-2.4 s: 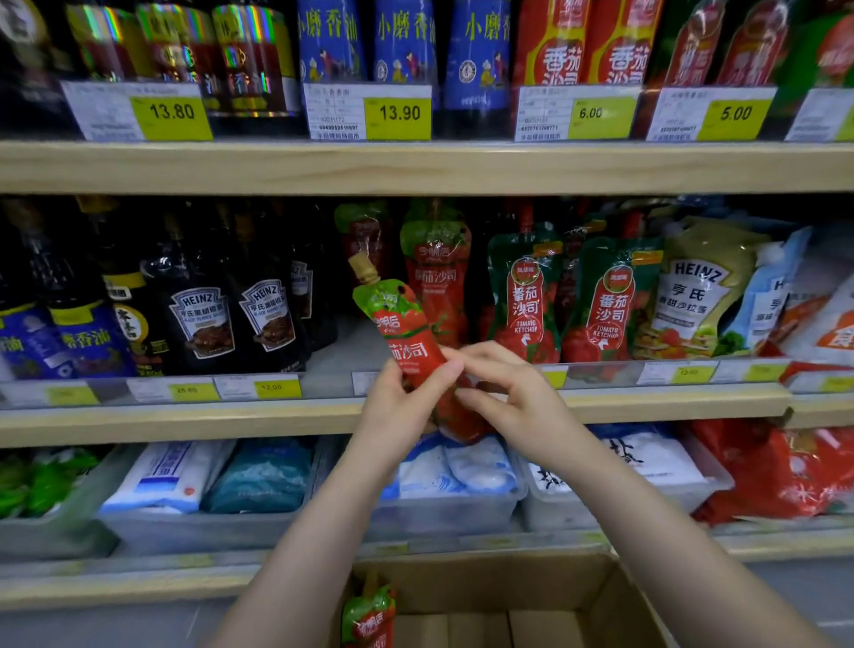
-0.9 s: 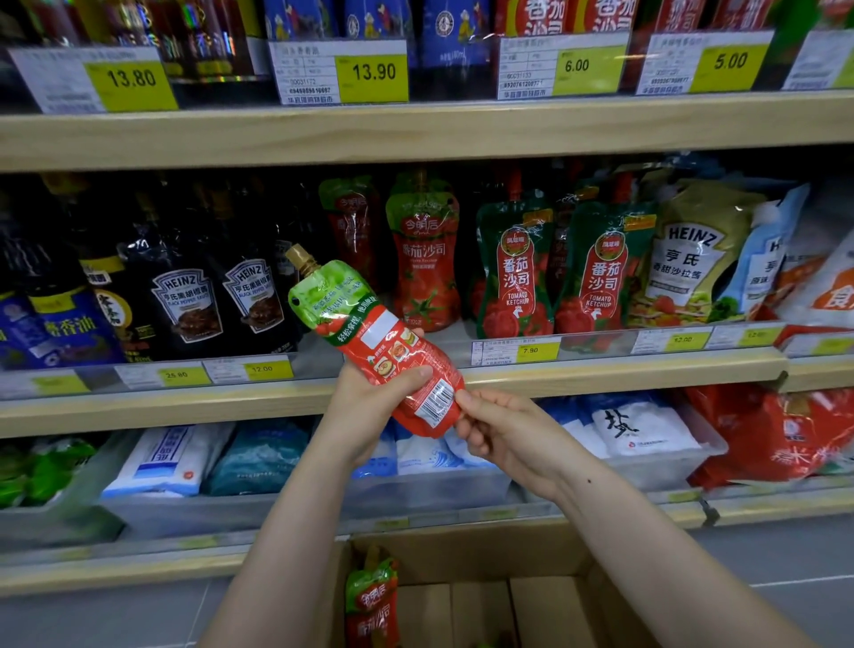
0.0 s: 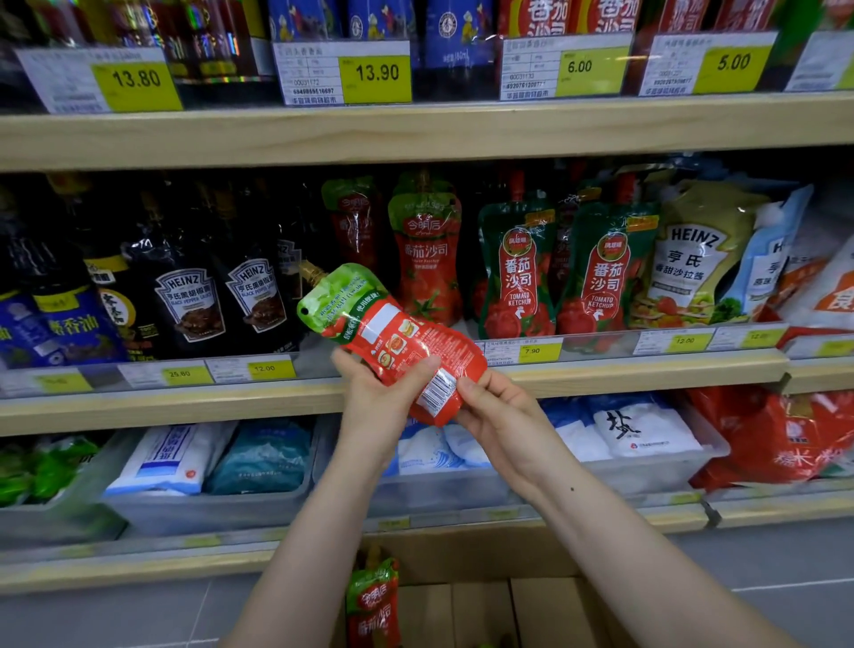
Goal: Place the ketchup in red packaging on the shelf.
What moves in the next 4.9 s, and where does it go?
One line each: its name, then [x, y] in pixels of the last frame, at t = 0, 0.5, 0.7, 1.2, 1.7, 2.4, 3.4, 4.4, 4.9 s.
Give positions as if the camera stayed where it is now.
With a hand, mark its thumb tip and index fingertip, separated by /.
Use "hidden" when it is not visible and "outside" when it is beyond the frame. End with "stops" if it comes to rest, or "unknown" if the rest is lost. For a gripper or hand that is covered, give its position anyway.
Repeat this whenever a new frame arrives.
red ketchup pouch with green top: [394, 342] [401, 342] [399, 347] [395, 343] [483, 372] [490, 360] [437, 266] [436, 279] [436, 279]
left hand: [439, 363]/[387, 335] [455, 367]/[380, 295] [433, 360]/[376, 304] [439, 376]/[381, 297] [506, 422]/[424, 316] [511, 425]/[482, 342] [428, 302]/[417, 272] [530, 332]/[524, 292] [522, 330]/[518, 300]
right hand: [458, 380]/[446, 384] [462, 376]/[450, 380] [462, 375]/[449, 381] [478, 366]/[478, 406] [463, 340]/[489, 298] [494, 349]/[472, 299] [445, 271]/[436, 252] [537, 288]/[538, 268] [550, 292]/[545, 274]

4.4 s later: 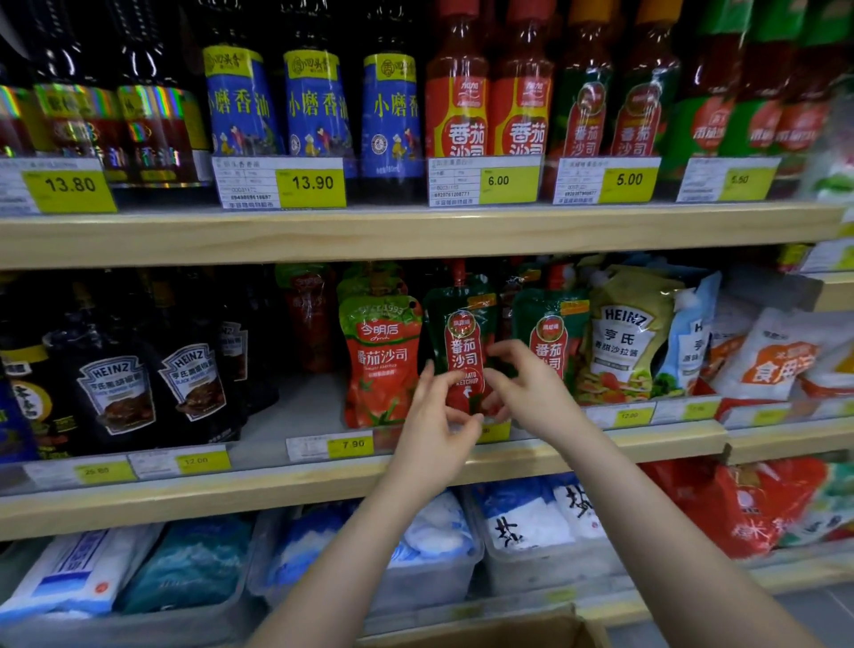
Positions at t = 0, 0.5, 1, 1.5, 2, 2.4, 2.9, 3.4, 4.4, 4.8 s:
red ketchup pouch with green top: outside outside outside outside outside outside outside [386, 589] [404, 506] [353, 470]
left hand: [477, 414]/[470, 372] [471, 410]/[466, 379] [414, 496]/[431, 475] outside outside outside outside/[321, 644] [390, 607]/[394, 562] [415, 553]/[406, 500] [368, 516]/[359, 474]
right hand: [482, 368]/[483, 348] [495, 372]/[491, 353] [475, 455]/[464, 447] outside outside outside outside/[336, 646] [382, 489]/[385, 497] [434, 423]/[414, 441] [352, 481]/[354, 453]

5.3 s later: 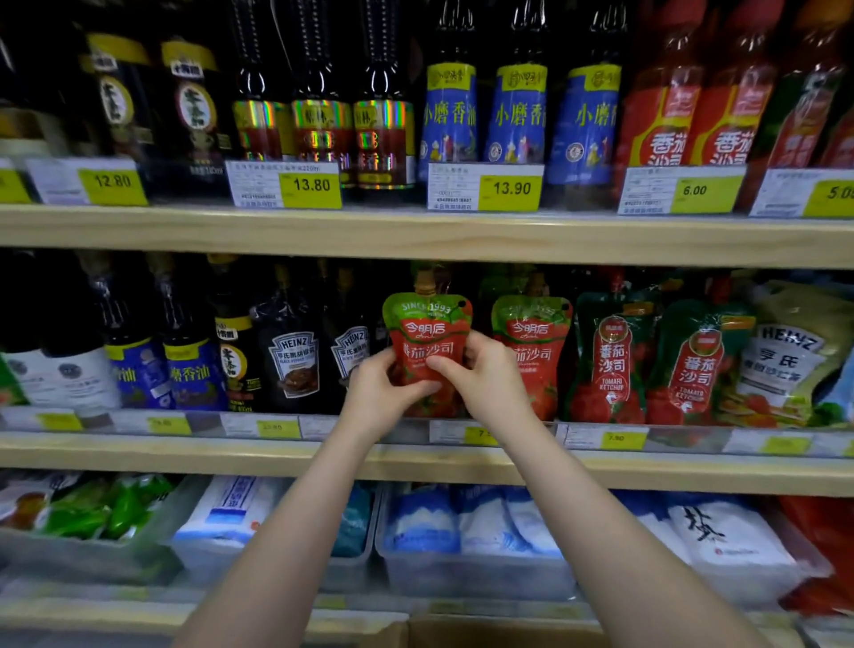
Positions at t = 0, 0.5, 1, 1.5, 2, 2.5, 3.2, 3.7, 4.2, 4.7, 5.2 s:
red ketchup pouch with green top: [427, 351] [434, 355] [434, 346] [432, 329] stops
red ketchup pouch with green top: outside outside outside outside outside outside outside [533, 589] [565, 600] [556, 557] [525, 487]
left hand: [438, 385]/[427, 359] [420, 413]/[402, 362] [366, 433]/[374, 409] [365, 437]/[373, 410] outside/[434, 612] outside/[443, 631] outside/[438, 638] [543, 638]/[531, 579] outside/[556, 581] [561, 610]/[541, 558] [532, 539]/[519, 497]
right hand: [429, 355]/[431, 337] [450, 377]/[466, 337] [423, 405]/[407, 378] [415, 391]/[408, 370] [483, 635]/[471, 607] outside outside [542, 512]/[543, 504] [553, 511]/[574, 519] [586, 480]/[574, 499] [515, 489]/[518, 473]

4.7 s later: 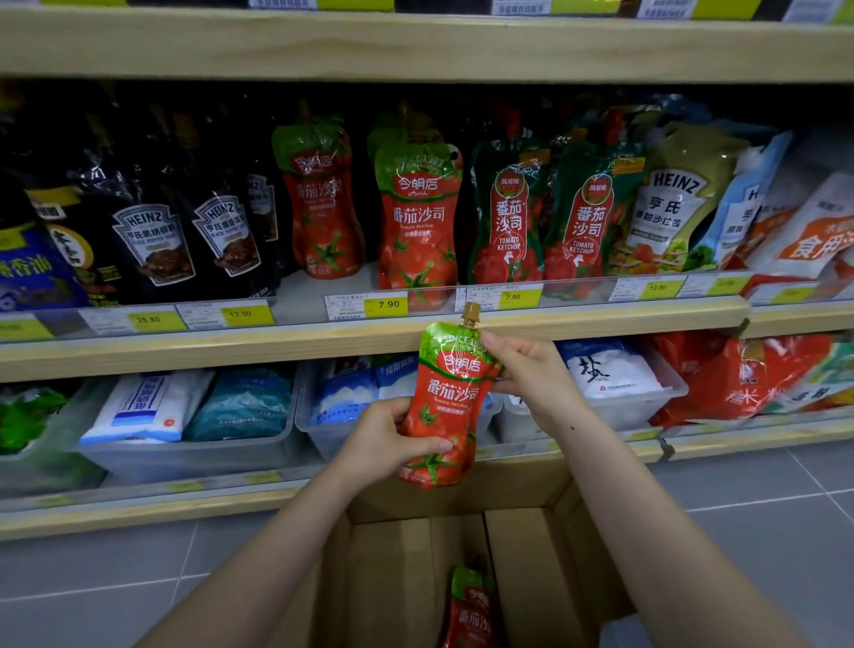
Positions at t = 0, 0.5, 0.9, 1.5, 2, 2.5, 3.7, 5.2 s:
red ketchup pouch with green top: [448, 404] [414, 346] [308, 214] [331, 223] [333, 224] [344, 213] [323, 222] [323, 222]
left hand: [453, 446]/[442, 409] [423, 391]/[411, 356] [322, 255]/[303, 231] [332, 266]/[313, 248] [266, 312]/[263, 285] [268, 318]/[267, 293] [428, 536]/[450, 471] [441, 552]/[453, 481]
right hand: [477, 335]/[465, 353] [400, 346]/[404, 331] [289, 216]/[296, 198] [314, 225]/[340, 208] [321, 280]/[301, 257] [337, 277]/[317, 259] [479, 579]/[483, 545] [485, 546]/[486, 540]

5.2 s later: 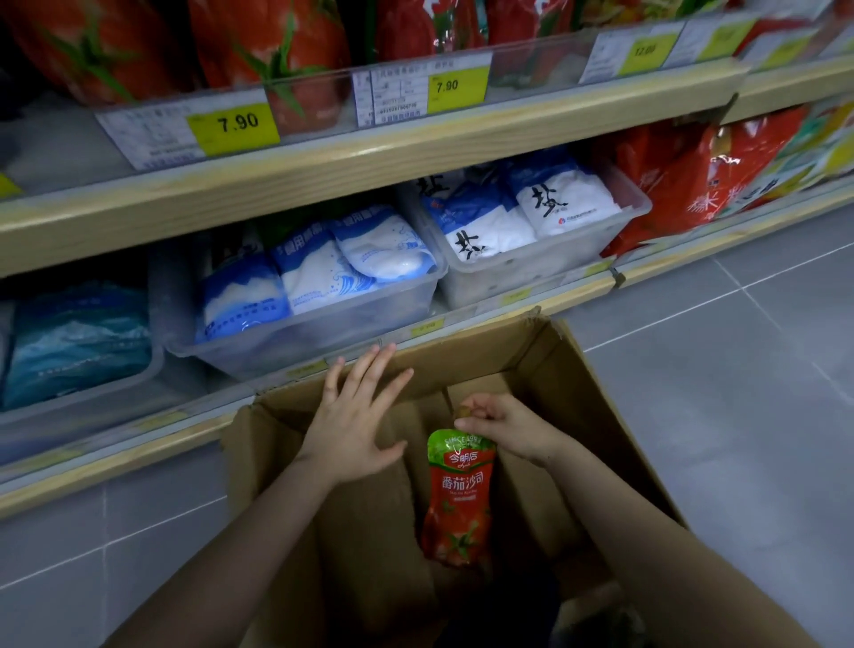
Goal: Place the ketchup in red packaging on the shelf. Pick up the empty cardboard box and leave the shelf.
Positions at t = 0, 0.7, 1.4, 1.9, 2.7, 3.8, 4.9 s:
red ketchup pouch with green top: [459, 496] [390, 311] [354, 324] [213, 209] outside outside outside
left hand: [406, 442]/[405, 366] [418, 347]/[392, 301] [376, 354]/[356, 317] [269, 267]/[228, 223] outside outside [462, 354]/[466, 299]
right hand: [453, 423]/[453, 417] [371, 186]/[368, 181] [377, 223]/[362, 230] [246, 222]/[213, 167] outside outside [584, 333]/[576, 283]

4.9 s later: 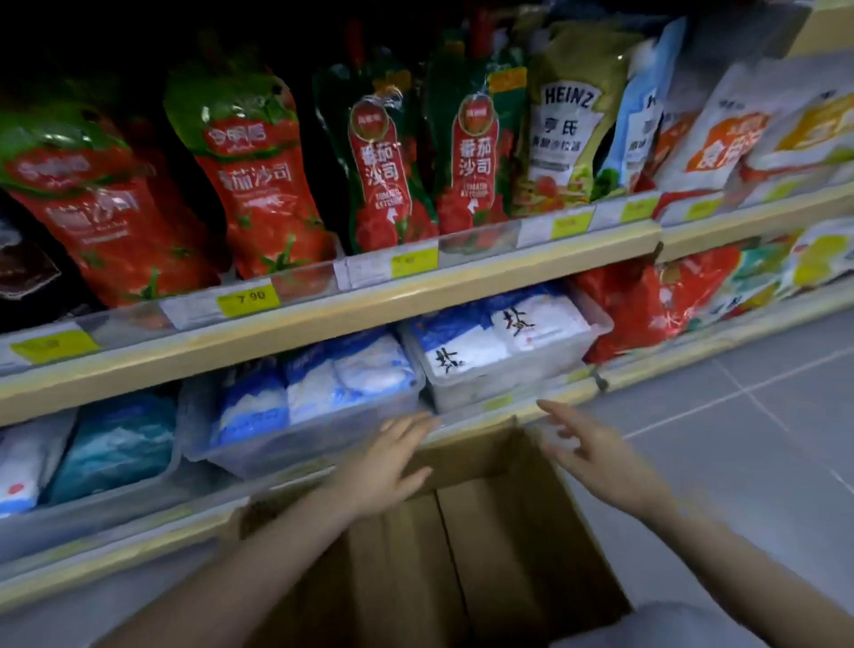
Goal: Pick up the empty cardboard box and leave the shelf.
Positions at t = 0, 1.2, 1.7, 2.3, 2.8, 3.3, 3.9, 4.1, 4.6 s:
open brown cardboard box: [420, 554] outside hidden hidden hidden hidden hidden hidden hidden
left hand: [432, 462]/[438, 411] outside/[89, 387] unknown
right hand: [542, 445]/[534, 398] outside unknown

